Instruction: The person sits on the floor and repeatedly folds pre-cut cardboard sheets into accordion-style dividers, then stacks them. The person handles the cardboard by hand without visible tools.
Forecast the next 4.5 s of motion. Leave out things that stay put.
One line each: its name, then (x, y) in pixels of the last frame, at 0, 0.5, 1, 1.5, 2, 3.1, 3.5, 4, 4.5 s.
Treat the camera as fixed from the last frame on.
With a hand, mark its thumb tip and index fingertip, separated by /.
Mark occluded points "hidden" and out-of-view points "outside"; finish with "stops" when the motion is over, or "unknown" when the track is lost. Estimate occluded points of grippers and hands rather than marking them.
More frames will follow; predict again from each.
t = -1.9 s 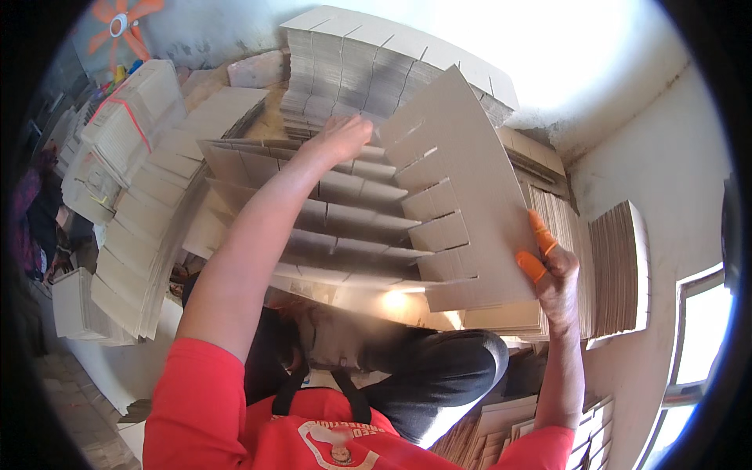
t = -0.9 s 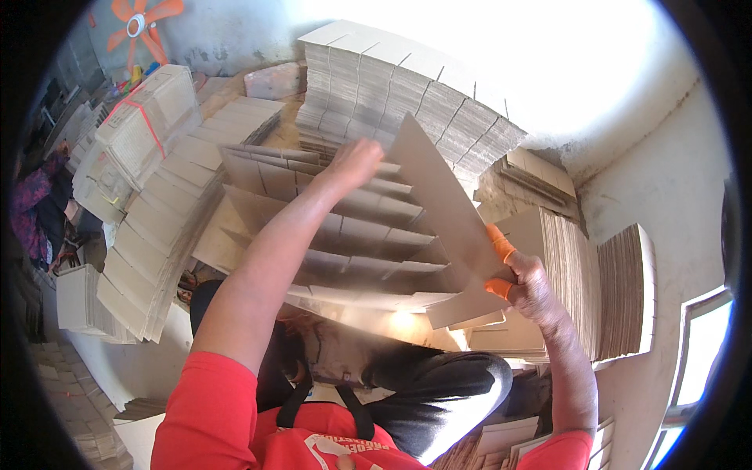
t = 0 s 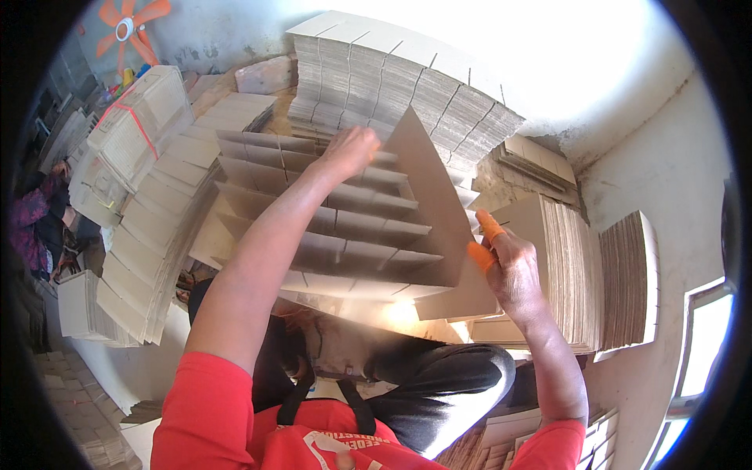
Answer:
cardboard divider grid: (347, 217) (345, 218) (344, 223) (349, 235) (357, 247) (363, 241) (361, 235) (358, 229) (358, 229)
short slotted cardboard sheet: (432, 197) (427, 200) (426, 204) (427, 220) (414, 235) (439, 242) (447, 233) stops
left hand: (367, 152)/(363, 149) (363, 154)/(366, 148) (360, 208)/(351, 205) (356, 228)/(355, 242) (372, 255)/(386, 235) (192, 232)/(209, 224) (223, 189)/(225, 181) (221, 305)/(219, 281) (245, 285)/(240, 262)
right hand: (478, 248)/(477, 216) (466, 244)/(454, 220) (466, 249)/(453, 219) (475, 256)/(467, 227) (461, 274)/(456, 265) (464, 304)/(463, 285) (477, 304)/(476, 287) (561, 313)/(560, 300) (545, 305)/(554, 296)

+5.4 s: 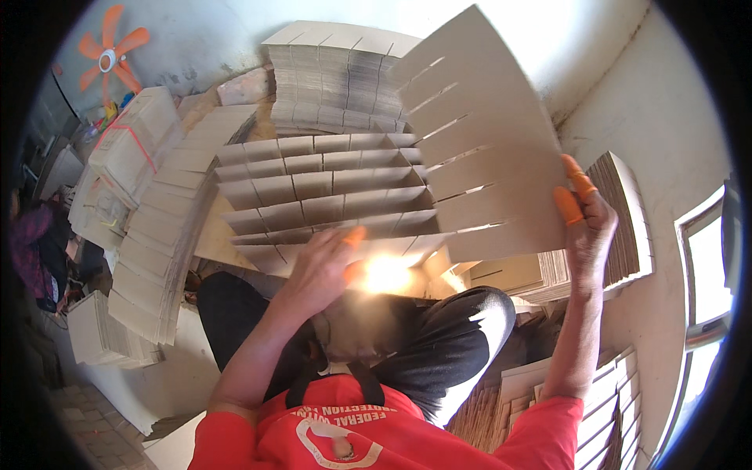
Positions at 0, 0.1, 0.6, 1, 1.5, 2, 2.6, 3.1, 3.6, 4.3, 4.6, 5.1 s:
short slotted cardboard sheet: (482, 147) (462, 150) (439, 158) (430, 156) (411, 173) (390, 172) (386, 174) (382, 173) (381, 168) (380, 182) (382, 194) (382, 194)
left hand: (362, 260)/(362, 230) (375, 258)/(376, 234) (374, 252)/(382, 244) (375, 250)/(382, 244) (380, 250)/(385, 244) (380, 248)/(383, 243) (378, 250)/(384, 243) (382, 250)/(384, 247) (385, 252)/(382, 252) (380, 254)/(381, 250) (384, 260)/(386, 242) (241, 288)/(215, 266)
right hand: (559, 191)/(565, 160) (537, 188)/(540, 159) (508, 178)/(509, 145) (494, 177)/(496, 145) (468, 186)/(463, 158) (441, 221)/(428, 174) (434, 226)/(424, 177) (432, 227)/(418, 176) (441, 232)/(426, 177) (434, 249)/(420, 219) (437, 239)/(442, 206) (533, 252)/(544, 234)

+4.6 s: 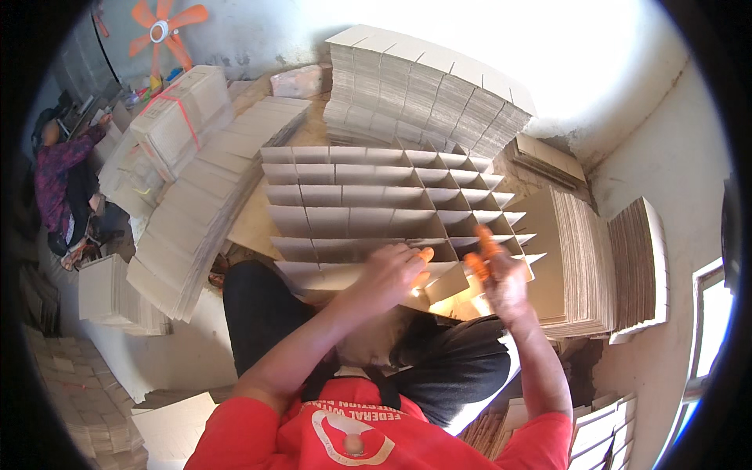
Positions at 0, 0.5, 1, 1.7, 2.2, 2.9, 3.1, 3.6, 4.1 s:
cardboard divider grid: (390, 217) (384, 216) (384, 216) (373, 219) (366, 214) (399, 216) (410, 219) (410, 219) (375, 219)
short slotted cardboard sheet: hidden (546, 246) (559, 233) (445, 180) (417, 194) (398, 220) stops
short slotted cardboard sheet: hidden hidden hidden hidden hidden (542, 256) (542, 256) (553, 246) (467, 202)
left hand: (423, 274)/(429, 257) (273, 279)/(251, 253) (254, 274)/(238, 256) (383, 275)/(386, 262) (385, 267)/(389, 260) (383, 266)/(387, 255) (374, 267)/(379, 244) (335, 264)/(333, 241) (337, 268)/(334, 251)
right hand: (476, 262)/(486, 230) (559, 287)/(572, 271) (583, 275)/(590, 268) (515, 213)/(515, 164) (462, 223)/(457, 177) (436, 261)/(433, 223) (554, 253)/(565, 235) (574, 280)/(584, 272) (560, 226)/(587, 173)

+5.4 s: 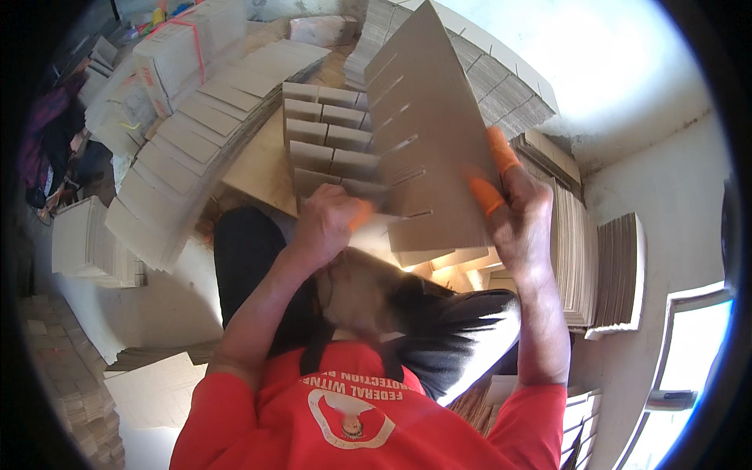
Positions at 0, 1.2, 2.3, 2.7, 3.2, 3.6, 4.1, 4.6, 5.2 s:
cardboard divider grid: (358, 159) (409, 168) (407, 176) (407, 176) (329, 159) (327, 160) (330, 161) (386, 175) (401, 169)
short slotted cardboard sheet: (432, 141) (385, 165) (385, 165) (385, 165) hidden hidden hidden hidden hidden
short slotted cardboard sheet: hidden hidden (592, 207) (520, 141) (396, 123) (390, 127) (387, 127) (368, 125) (343, 135)
left hand: (360, 215)/(365, 207) (375, 223)/(377, 209) (292, 200)/(281, 167) (318, 217)/(312, 183) (329, 213)/(328, 199) stops
right hand: (480, 187)/(489, 135) (533, 208)/(535, 185) (598, 257)/(597, 257) (571, 198)/(607, 164) (458, 170)/(478, 110) (450, 164)/(469, 106) (439, 178)/(457, 117) (420, 182)/(434, 126) (370, 196)/(373, 145)

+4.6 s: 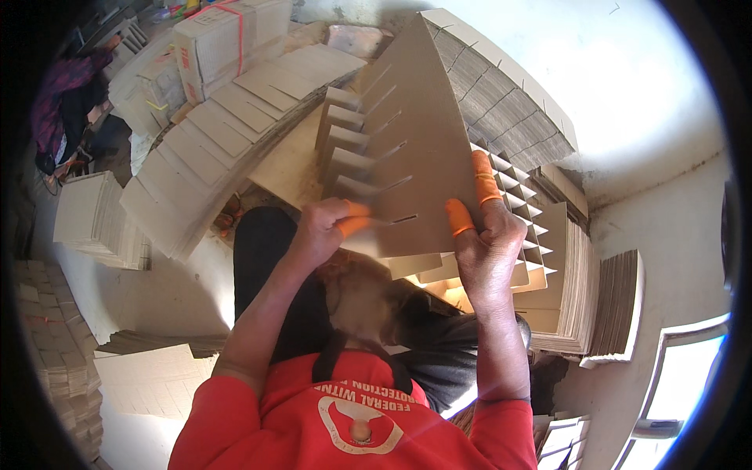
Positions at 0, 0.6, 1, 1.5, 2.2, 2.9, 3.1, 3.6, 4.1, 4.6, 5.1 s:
cardboard divider grid: (417, 194) (433, 190) (432, 190) (425, 198) (439, 229) (317, 4) (243, 70) (256, 105) stops
short slotted cardboard sheet: (417, 147) (387, 152) (374, 175) hidden hidden hidden hidden hidden hidden hidden hidden
short slotted cardboard sheet: hidden hidden hidden hidden (551, 259) (534, 265) (534, 260) (599, 234) (611, 161) (605, 191) (597, 199)
left hand: (363, 223)/(366, 212) (364, 222)/(366, 210) (360, 223)/(365, 212) (360, 226)/(401, 192) (390, 189)/(416, 166) (283, 26)/outside (235, 93)/(251, 59) (254, 150)/(261, 121) (396, 99)/(392, 78) (522, 113)/(533, 89) (536, 101)/(545, 99)
right hand: (459, 207)/(479, 157) (405, 213)/(415, 165) (383, 246)/(378, 211) (456, 207)/(476, 193) (461, 248)/(460, 240) (545, 289)/(572, 276) (547, 285)/(568, 273) (590, 286)/(596, 282) (587, 213)/(591, 213) (568, 215)/(573, 220) (564, 219)/(570, 221)

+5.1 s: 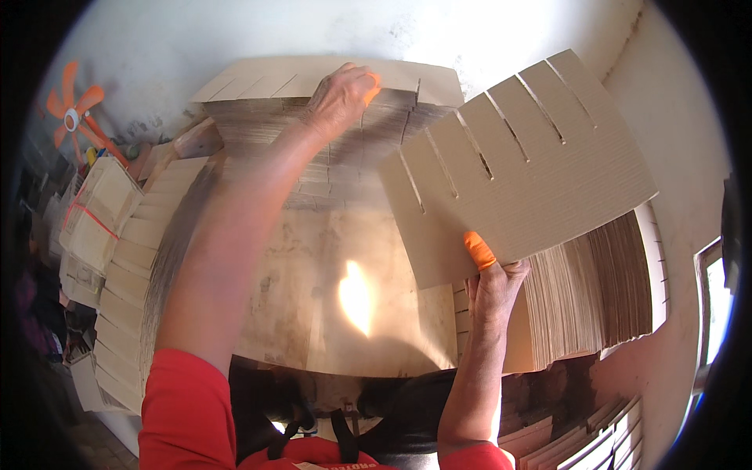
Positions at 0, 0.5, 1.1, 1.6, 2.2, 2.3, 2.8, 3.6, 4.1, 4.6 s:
short slotted cardboard sheet: (517, 174) (541, 174) (538, 163) (522, 161) (515, 164) (515, 163) (515, 163) (517, 153) (524, 153) (513, 134)
long slotted cardboard sheet: (329, 80) (312, 110) (298, 152) (323, 256) (343, 249) (342, 248) (338, 252) (336, 248) (335, 254) (334, 260)
long slotted cardboard sheet: hidden hidden (310, 71) (310, 71) (313, 88) (307, 90) (301, 93) (284, 131) (283, 151) (263, 165)
left hand: (367, 91)/(378, 79) (380, 136)/(388, 125) (371, 195)/(383, 180) (416, 212)/(408, 168) (380, 102)/(369, 98) (379, 100)/(368, 95) (372, 87)/(396, 73) (362, 149)/(371, 137) (369, 166)/(368, 164) (356, 184)/(353, 181)
right hand: (471, 239)/(480, 239) (477, 235)/(484, 236) (466, 234)/(475, 233) (443, 236)/(447, 232) (435, 235)/(438, 239) (435, 235)/(438, 239) (435, 236)/(439, 235) (434, 228)/(435, 237) (433, 229)/(435, 233) (449, 229)/(449, 239)

